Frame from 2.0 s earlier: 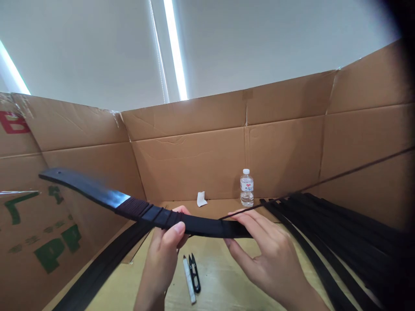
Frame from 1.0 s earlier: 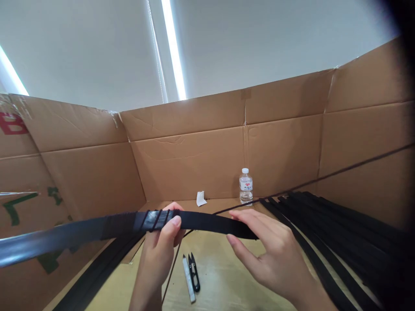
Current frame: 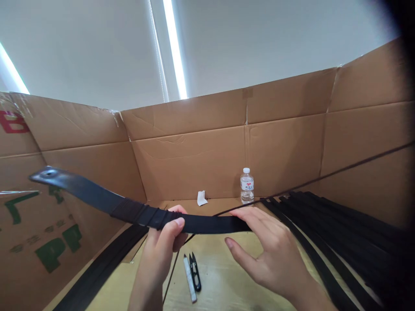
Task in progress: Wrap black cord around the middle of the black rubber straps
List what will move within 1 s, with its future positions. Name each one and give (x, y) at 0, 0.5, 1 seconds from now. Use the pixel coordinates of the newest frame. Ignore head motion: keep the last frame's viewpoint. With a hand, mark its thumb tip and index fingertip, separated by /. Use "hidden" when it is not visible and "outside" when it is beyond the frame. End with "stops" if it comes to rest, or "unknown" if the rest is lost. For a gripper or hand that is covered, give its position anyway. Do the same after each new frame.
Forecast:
curved black rubber strap: (148, 216) (153, 209) (151, 220)
black cord: (292, 188) (296, 188) (295, 198)
left hand: (182, 218)/(182, 223) (172, 203)/(174, 219) (184, 213)/(180, 218)
right hand: (232, 235)/(232, 215) (232, 244)/(231, 230) (246, 229)/(239, 220)

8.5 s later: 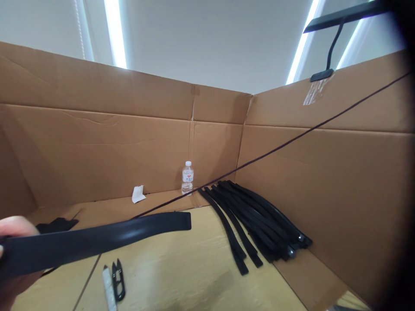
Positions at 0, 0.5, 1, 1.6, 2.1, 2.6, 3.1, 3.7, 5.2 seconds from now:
curved black rubber strap: hidden hidden (7, 237) (27, 229) (9, 206) (52, 202) (18, 219) (4, 222) (66, 198)
black cord: hidden hidden (228, 184) (205, 206) (205, 180) (209, 179) (205, 186) (204, 182) (212, 179)

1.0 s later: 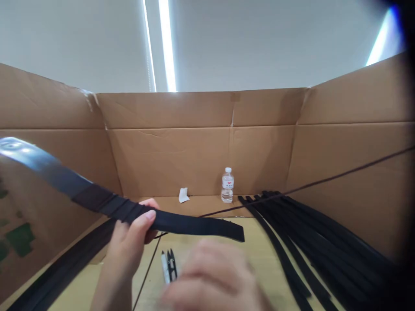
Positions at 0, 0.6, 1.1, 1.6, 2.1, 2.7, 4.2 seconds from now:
curved black rubber strap: (126, 210) (135, 207) (128, 191) (145, 191) (130, 200) (126, 200) (150, 190)
black cord: (285, 193) (257, 214) (256, 186) (260, 185) (257, 192) (255, 188) (263, 186)
left hand: (157, 211)/(153, 215) (162, 205)/(158, 220) (155, 195)/(169, 192) (159, 195)/(155, 219) (152, 199)/(166, 202) (158, 199)/(170, 204) (169, 192)/(171, 219)
right hand: (201, 265)/(190, 271) (208, 243)/(210, 254) (206, 223)/(199, 209) (210, 216)/(211, 210) (203, 223)/(202, 215) (209, 219)/(209, 214) (208, 219)/(211, 215)

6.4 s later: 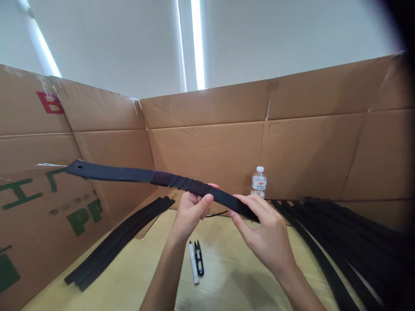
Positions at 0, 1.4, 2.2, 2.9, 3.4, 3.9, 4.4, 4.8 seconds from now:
curved black rubber strap: (182, 183) (172, 180) (212, 216) (205, 222) (203, 218) (211, 225) (214, 219) (209, 221)
black cord: (305, 201) (271, 192) (372, 216) (375, 215) (375, 220) (377, 238) (359, 232) (343, 227)
left hand: (211, 195)/(217, 189) (160, 180)/(177, 175) (213, 218)/(210, 232) (212, 227)/(213, 224) (214, 226)/(211, 229) (219, 228)/(218, 232) (220, 229)/(218, 238) (220, 229)/(219, 239)
right hand: (234, 210)/(232, 199) (225, 221)/(223, 210) (250, 252)/(243, 248) (247, 266)/(248, 266) (244, 257)/(241, 253) (251, 271)/(249, 268) (240, 265)/(244, 267) (243, 260)/(239, 252)

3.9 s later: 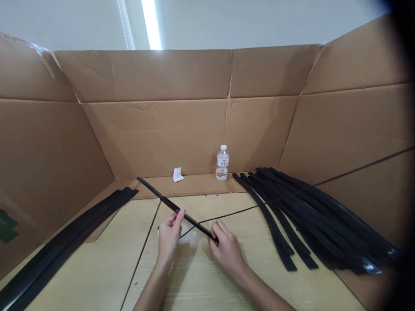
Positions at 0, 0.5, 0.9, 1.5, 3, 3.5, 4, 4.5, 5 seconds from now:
curved black rubber strap: (176, 209) (179, 203) (173, 207) (176, 211) (176, 208) (174, 211) (165, 217) (164, 220) (168, 217)
black cord: (298, 191) (289, 189) (280, 187) (283, 200) (277, 194) (276, 190) (275, 196) (274, 205) (273, 198)
left hand: (183, 211)/(184, 215) (184, 211)/(184, 220) (184, 212)/(185, 221) (183, 211)/(187, 217) (183, 213)/(178, 225) (179, 211)/(183, 205) (185, 211)/(186, 209) (181, 212)/(186, 215) (191, 217)/(185, 217)
right hand: (215, 240)/(212, 238) (205, 238)/(208, 239) (207, 233)/(204, 227) (210, 234)/(211, 234) (210, 231)/(212, 231) (210, 230)/(210, 228) (215, 232)/(213, 231) (209, 236)/(210, 233) (210, 232)/(207, 221)

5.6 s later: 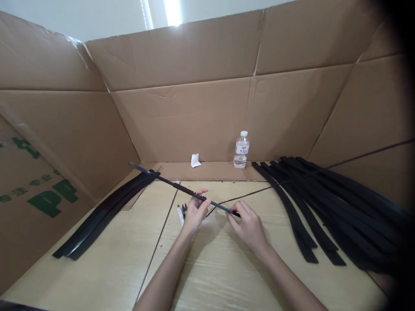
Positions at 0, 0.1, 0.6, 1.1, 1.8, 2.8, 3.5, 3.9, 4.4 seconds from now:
curved black rubber strap: (188, 192) (184, 190) (192, 187) (196, 188) (190, 187) (195, 190) (188, 189) (191, 186) (196, 190)
black cord: (305, 175) (305, 181) (313, 172) (314, 171) (316, 185) (312, 172) (312, 175) stops
left hand: (211, 198)/(207, 191) (210, 197)/(206, 188) (210, 198)/(205, 208) (210, 197)/(211, 192) (207, 194)/(209, 194) (206, 193)/(209, 195) (208, 195)/(209, 205) (203, 193)/(205, 207) (207, 195)/(206, 208)
right hand: (231, 212)/(233, 215) (228, 212)/(229, 209) (227, 213)/(233, 216) (229, 210)/(227, 205) (228, 212)/(228, 207) (228, 214)/(230, 211) (231, 212)/(232, 211) (230, 211)/(228, 208) (230, 214)/(229, 208)

